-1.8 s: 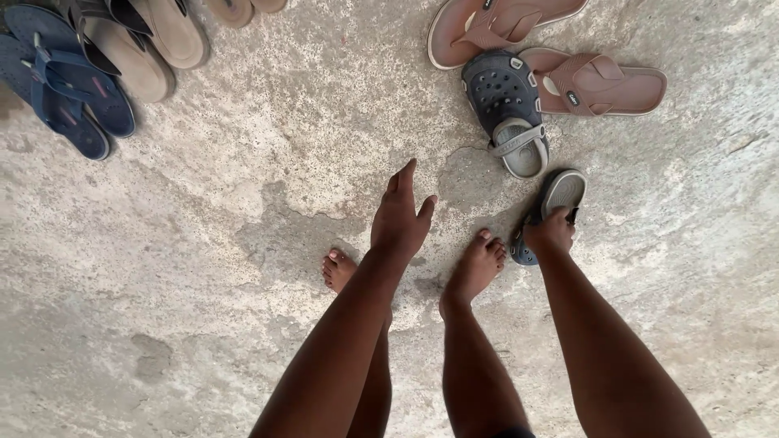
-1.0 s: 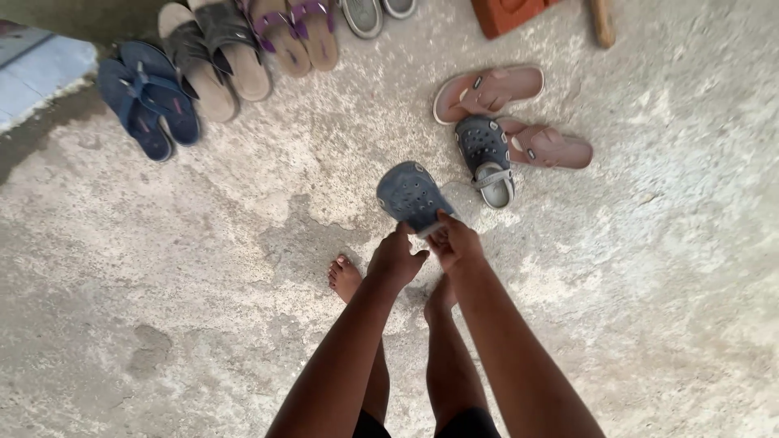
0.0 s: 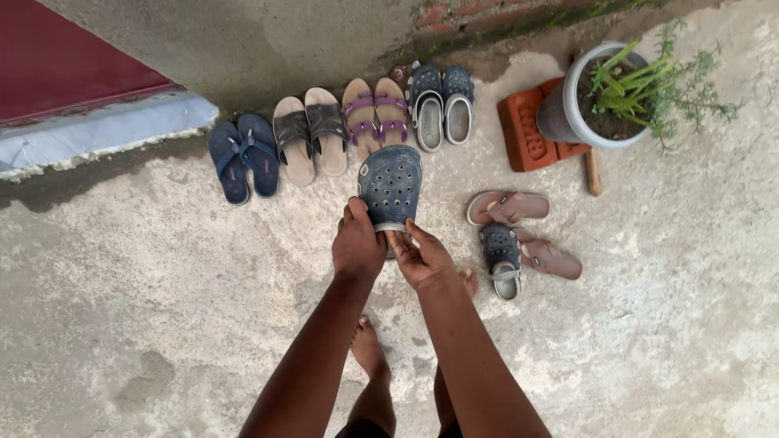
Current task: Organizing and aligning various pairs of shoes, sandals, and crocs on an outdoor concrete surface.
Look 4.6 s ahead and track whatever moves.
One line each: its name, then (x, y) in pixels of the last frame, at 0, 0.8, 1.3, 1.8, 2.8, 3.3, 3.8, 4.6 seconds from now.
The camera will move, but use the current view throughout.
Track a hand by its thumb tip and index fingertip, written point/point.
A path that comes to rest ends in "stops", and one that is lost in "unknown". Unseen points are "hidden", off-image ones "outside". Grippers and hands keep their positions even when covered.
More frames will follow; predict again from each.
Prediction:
small blue croc with grey strap: (391, 195) (428, 141) (420, 122) (403, 118) (389, 123) (392, 123) (395, 119) (403, 127)
large dark navy croc with grey strap: (426, 107) (426, 107) (426, 107) (426, 107) (419, 112) (426, 108) (447, 166) (450, 191)
left hand: (381, 231)/(362, 208) (417, 173)/(394, 149) (413, 150)/(394, 128) (395, 142)/(379, 121) (376, 147)/(370, 133) (380, 143)/(376, 132) (386, 143)/(379, 126) (398, 141)/(393, 132)
right hand: (410, 220)/(403, 225) (458, 169)/(449, 179) (448, 157)/(439, 165) (430, 130)/(427, 135) (416, 114)/(415, 120) (430, 117)/(430, 122) (454, 180)/(455, 187) (460, 204)/(456, 205)

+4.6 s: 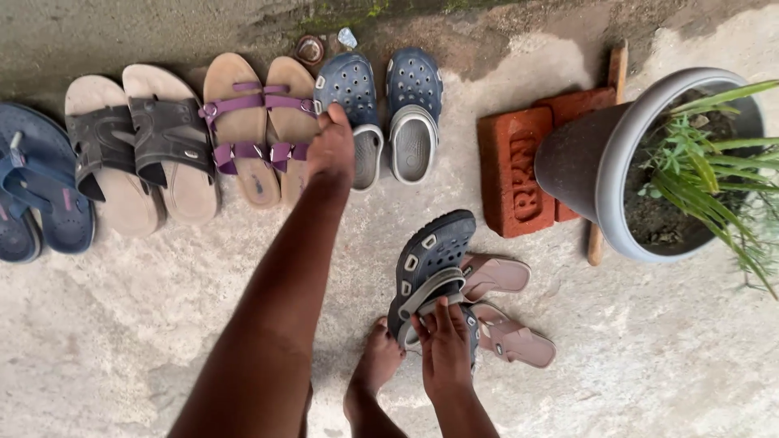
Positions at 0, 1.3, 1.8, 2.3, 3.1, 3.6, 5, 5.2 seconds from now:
small blue croc with grey strap: (351, 112) (392, 78) stops
large dark navy croc with grey strap: (428, 270) (436, 277) (428, 416) outside outside outside (141, 289) (153, 254)
left hand: (341, 133)/(331, 114) (410, 319)/(424, 294) outside/(404, 424) outside outside outside (106, 358)/(65, 327) (146, 331)/(110, 305)
right hand: (444, 300)/(437, 294) (434, 297)/(428, 308) (429, 408)/(407, 410) outside outside outside (178, 268)/(166, 263) (203, 264)/(196, 258)

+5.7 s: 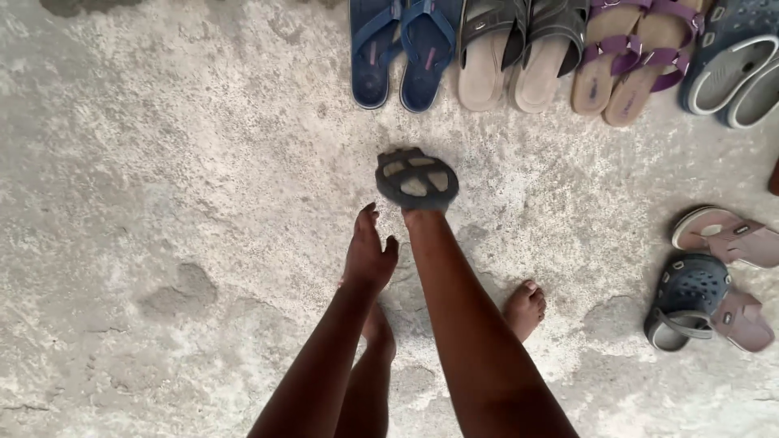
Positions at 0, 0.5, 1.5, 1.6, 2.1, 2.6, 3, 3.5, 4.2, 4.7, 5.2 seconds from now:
small blue croc with grey strap: (728, 55) (728, 55) (728, 55) (728, 55) (728, 55) (728, 55) (728, 55) (728, 55) (642, 46) (687, 49) (709, 44)
large dark navy croc with grey strap: (416, 179) (395, 135) (397, 141) stops
small blue croc with grey strap: (760, 88) (760, 88) (760, 88) (760, 88) (760, 88) (760, 88) (760, 88) (760, 88) (692, 65) outside (760, 64)
left hand: (390, 238)/(369, 202) (391, 221)/(369, 186) (442, 242)/(416, 202) (461, 253)/(438, 210) (648, 305)/(631, 247) (748, 307)/(732, 245) outside outside/(765, 143) (613, 54)/(609, 61) (643, 83)/(628, 83) (661, 82)/(659, 79)
right hand: (425, 164)/(420, 163) (417, 158)/(405, 154) (485, 165)/(465, 175) (515, 176)/(491, 183) (696, 228)/(663, 220) outside outside outside (684, 78)/(679, 73) (758, 106)/(764, 108) (736, 105)/(736, 100)

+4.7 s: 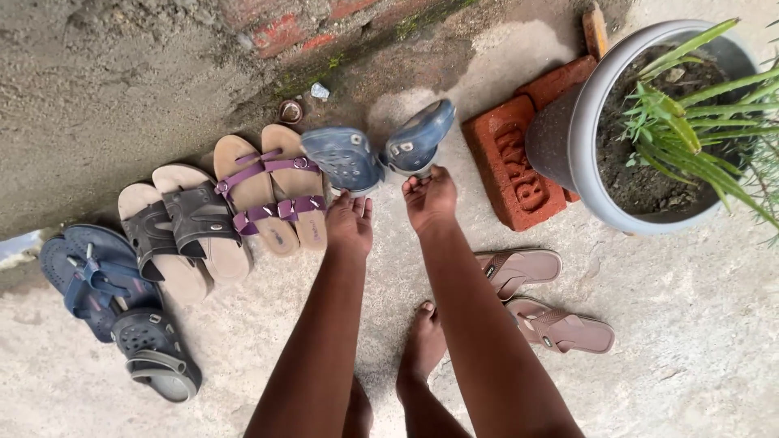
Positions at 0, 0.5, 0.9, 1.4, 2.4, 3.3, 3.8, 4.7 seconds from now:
small blue croc with grey strap: (343, 159) (347, 155) (345, 142) (342, 155) (341, 169) (373, 164) stops
small blue croc with grey strap: (419, 139) (408, 136) (415, 130) (417, 145) (389, 151) (390, 141) stops
left hand: (343, 191)/(344, 187) (352, 185)/(350, 183) (353, 177)/(353, 173) (350, 184)/(355, 181) (346, 191)/(349, 190) (357, 262)/(363, 259) (353, 357)/(364, 350) (423, 355)/(425, 351)
right hand: (434, 165)/(430, 171) (428, 165)/(419, 165) (429, 160)/(421, 161) (430, 168)/(423, 170) (392, 163)/(389, 169) (390, 245)/(388, 248) (382, 348)/(378, 345) (497, 340)/(502, 341)

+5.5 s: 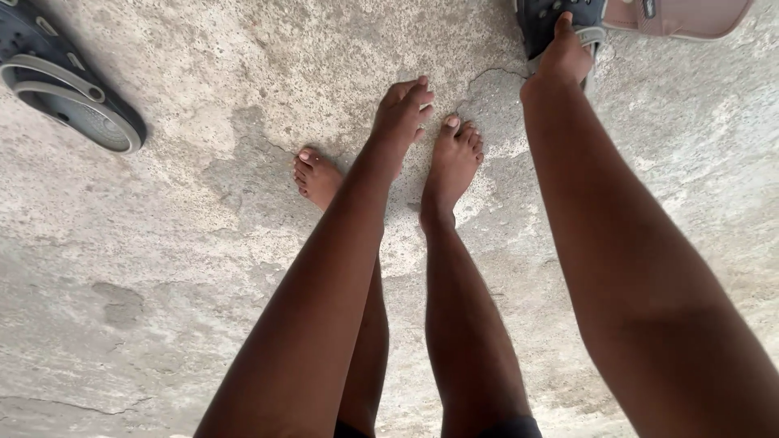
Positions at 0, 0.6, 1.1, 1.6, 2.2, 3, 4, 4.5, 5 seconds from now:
large dark navy croc with grey strap: (560, 27) (460, 22) outside outside outside outside outside outside outside
left hand: (422, 81)/(421, 87) (439, 132)/(432, 103) (294, 218)/(247, 176) (140, 233)/(91, 199) (72, 199)/(21, 145) (110, 133)/(66, 91) (124, 131)/(89, 87) (109, 137)/(73, 99) (114, 131)/(101, 105)
right hand: (568, 15)/(571, 31) (500, 53)/(483, 60) (294, 135)/(302, 128) (143, 124)/(142, 141) (83, 135)/(85, 119) (116, 65)/(101, 62) (123, 58)/(110, 63) (156, 68)/(155, 77) (168, 63)/(177, 66)

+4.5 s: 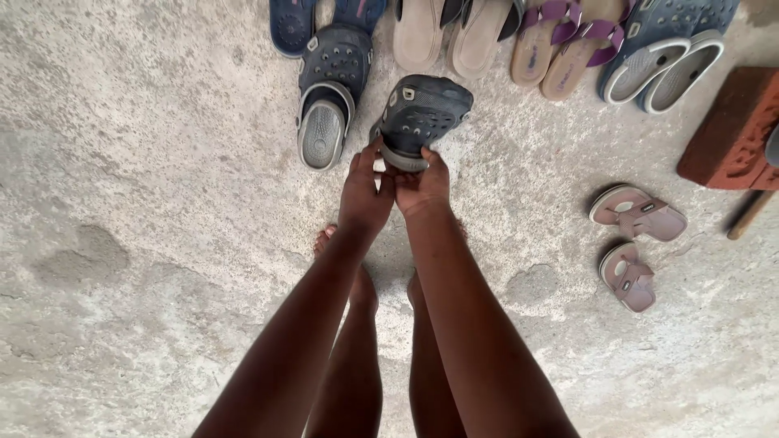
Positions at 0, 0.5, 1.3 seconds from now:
large dark navy croc with grey strap: (421, 119) (406, 99) (388, 109)
left hand: (384, 177)/(378, 134) (373, 168)/(371, 140) (355, 177)/(348, 152)
right hand: (427, 147)/(407, 144) (401, 130)/(397, 132) (371, 145)/(365, 147)

